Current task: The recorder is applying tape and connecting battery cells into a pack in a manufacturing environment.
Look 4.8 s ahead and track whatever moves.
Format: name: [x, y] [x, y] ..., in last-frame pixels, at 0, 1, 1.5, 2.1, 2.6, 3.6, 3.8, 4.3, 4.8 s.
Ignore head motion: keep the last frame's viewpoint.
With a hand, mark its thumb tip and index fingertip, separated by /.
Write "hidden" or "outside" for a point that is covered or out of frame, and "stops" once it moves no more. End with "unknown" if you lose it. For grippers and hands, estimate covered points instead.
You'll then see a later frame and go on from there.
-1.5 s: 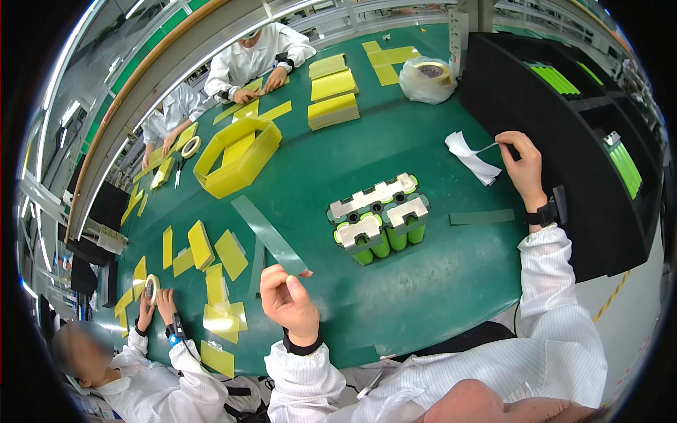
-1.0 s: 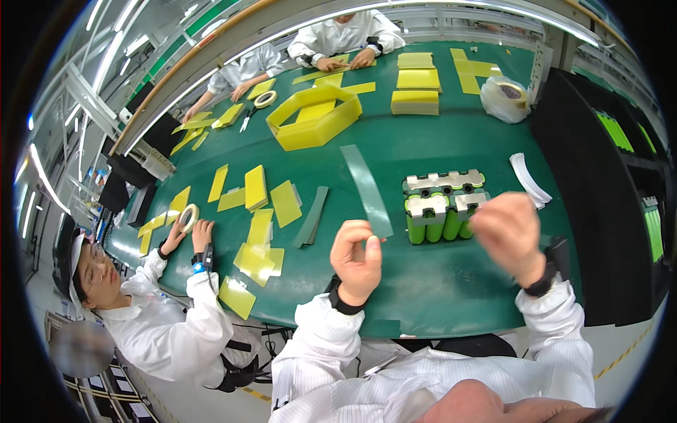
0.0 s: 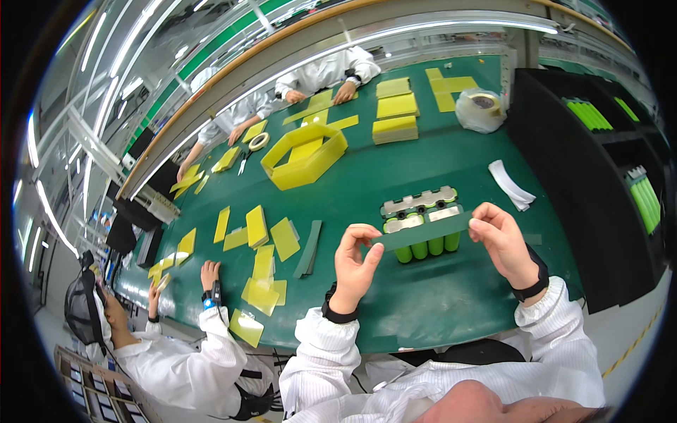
dark green insulating tape strip: [423, 232] [445, 238] [448, 241] [448, 236] [445, 245] [429, 241] [429, 240] [427, 233] [429, 233]
left hand: [383, 245]/[375, 236] [402, 260]/[396, 261] [406, 260]/[400, 261] [405, 260]/[398, 260] [404, 264]/[397, 262] [386, 254]/[382, 250] [386, 252]/[381, 249] [383, 245]/[378, 244] [388, 243]/[383, 241]
right hand: [472, 224]/[474, 226] [493, 218]/[492, 214] [503, 213]/[499, 215] [498, 218]/[496, 211] [493, 225]/[491, 219] [472, 230]/[474, 230] [472, 227]/[471, 225] [473, 219]/[471, 216] [478, 217]/[475, 213]

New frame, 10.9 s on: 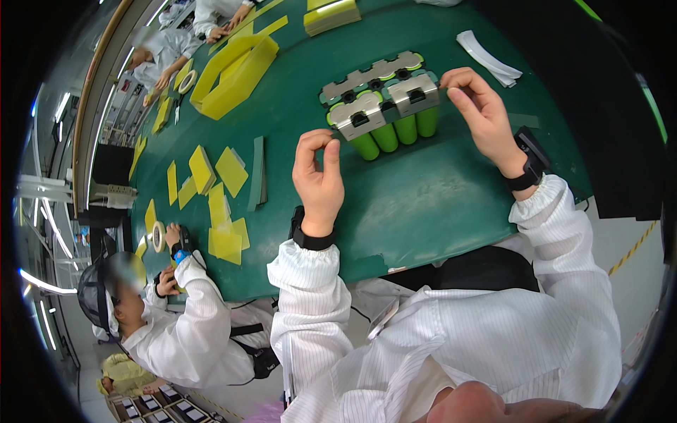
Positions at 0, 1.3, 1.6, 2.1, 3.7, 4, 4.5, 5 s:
left hand: [334, 142]/[331, 139] [333, 132]/[335, 128] [321, 131]/[328, 108] [315, 139]/[333, 114] [308, 137]/[326, 111] [307, 138]/[326, 112] [312, 139]/[329, 113] [371, 133]/[297, 82]
right hand: [452, 92]/[448, 93] [446, 84]/[441, 82] [441, 81]/[422, 63] [430, 87]/[402, 67] [414, 90]/[388, 68] [420, 88]/[390, 66] [423, 92]/[400, 71] [407, 119]/[412, 26]

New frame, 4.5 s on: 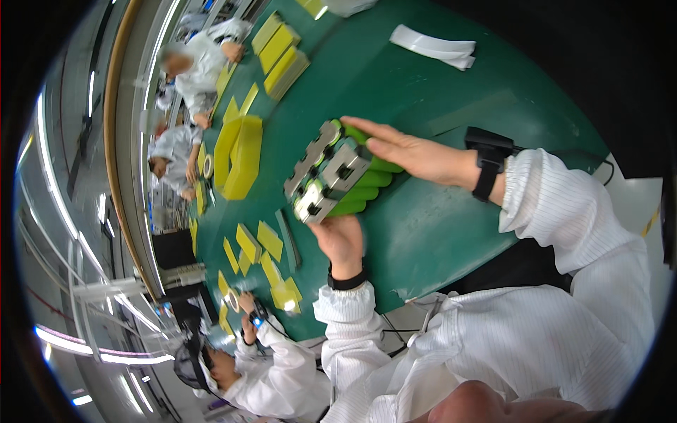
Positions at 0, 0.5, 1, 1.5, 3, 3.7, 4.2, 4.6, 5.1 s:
green cell battery pack: [338, 172] [333, 174] [334, 171] [333, 173] [360, 157] [343, 170] [349, 165] [364, 144] [391, 146]
left hand: [305, 215]/[311, 185] [343, 198]/[269, 179] [358, 188]/[281, 163] [362, 202]/[293, 166] [341, 192]/[341, 185] [338, 197]/[336, 180] [315, 206]/[329, 185] [320, 213]/[327, 182] [317, 206]/[322, 186]
right hand: [369, 143]/[347, 123] [361, 180]/[321, 87] [367, 181]/[316, 115] [362, 190]/[329, 85] [403, 175]/[369, 124] [385, 217]/[375, 197] [393, 147]/[376, 110] [420, 120]/[408, 95] [466, 129]/[455, 110]

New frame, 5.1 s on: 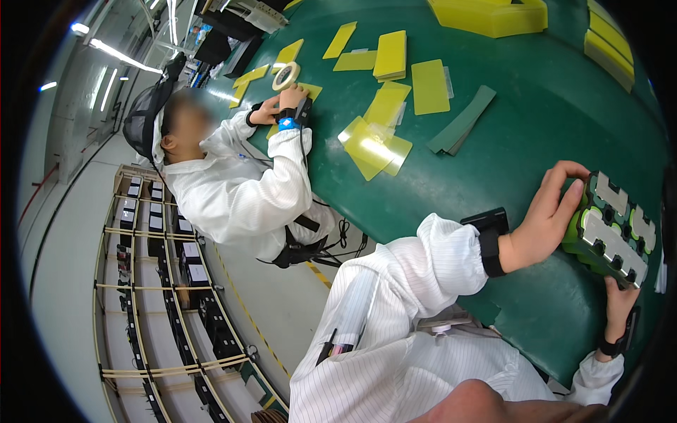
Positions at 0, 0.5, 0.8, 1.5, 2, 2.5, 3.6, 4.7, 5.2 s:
green cell battery pack: [611, 231] [608, 233] [608, 233] [607, 227] [612, 224] [608, 222] [609, 207] [592, 204] [597, 206]
left hand: [575, 186]/[585, 178] [570, 226]/[578, 176] [572, 235]/[577, 177] [571, 244]/[580, 174] [564, 248]/[582, 172] [564, 244]/[578, 180] [572, 238]/[581, 170] [560, 224]/[564, 151] [563, 222]/[567, 150]
right hand: [611, 278]/[621, 262] [617, 295]/[628, 281] [617, 297]/[630, 278] [619, 277]/[640, 256] [618, 270]/[633, 255] [614, 266]/[640, 241] [611, 237]/[625, 221] [593, 254]/[621, 219] [594, 254]/[630, 213]

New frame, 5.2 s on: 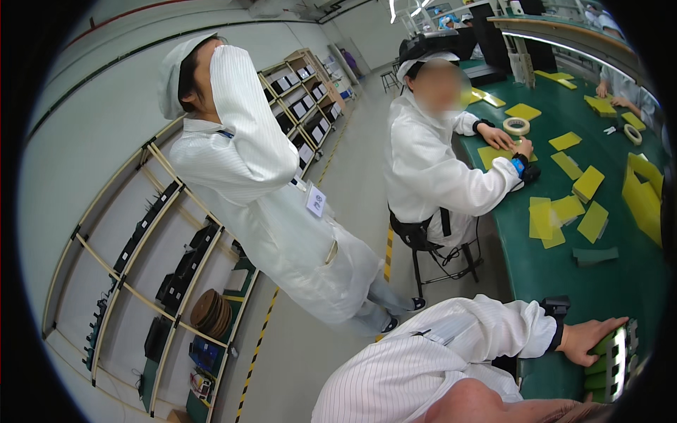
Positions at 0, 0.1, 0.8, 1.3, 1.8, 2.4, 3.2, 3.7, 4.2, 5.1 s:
green cell battery pack: [612, 362] [613, 361] [615, 366] [621, 367] [614, 362] [612, 372] [608, 377] [607, 372] [598, 392] [587, 415]
left hand: [590, 359]/[625, 313] [590, 359]/[625, 314] [595, 363]/[628, 318] [596, 361]/[625, 326] [591, 358]/[628, 314] [591, 363]/[627, 319] [591, 362]/[627, 319] [590, 359]/[624, 320] [585, 366]/[619, 329] [582, 374]/[618, 338]

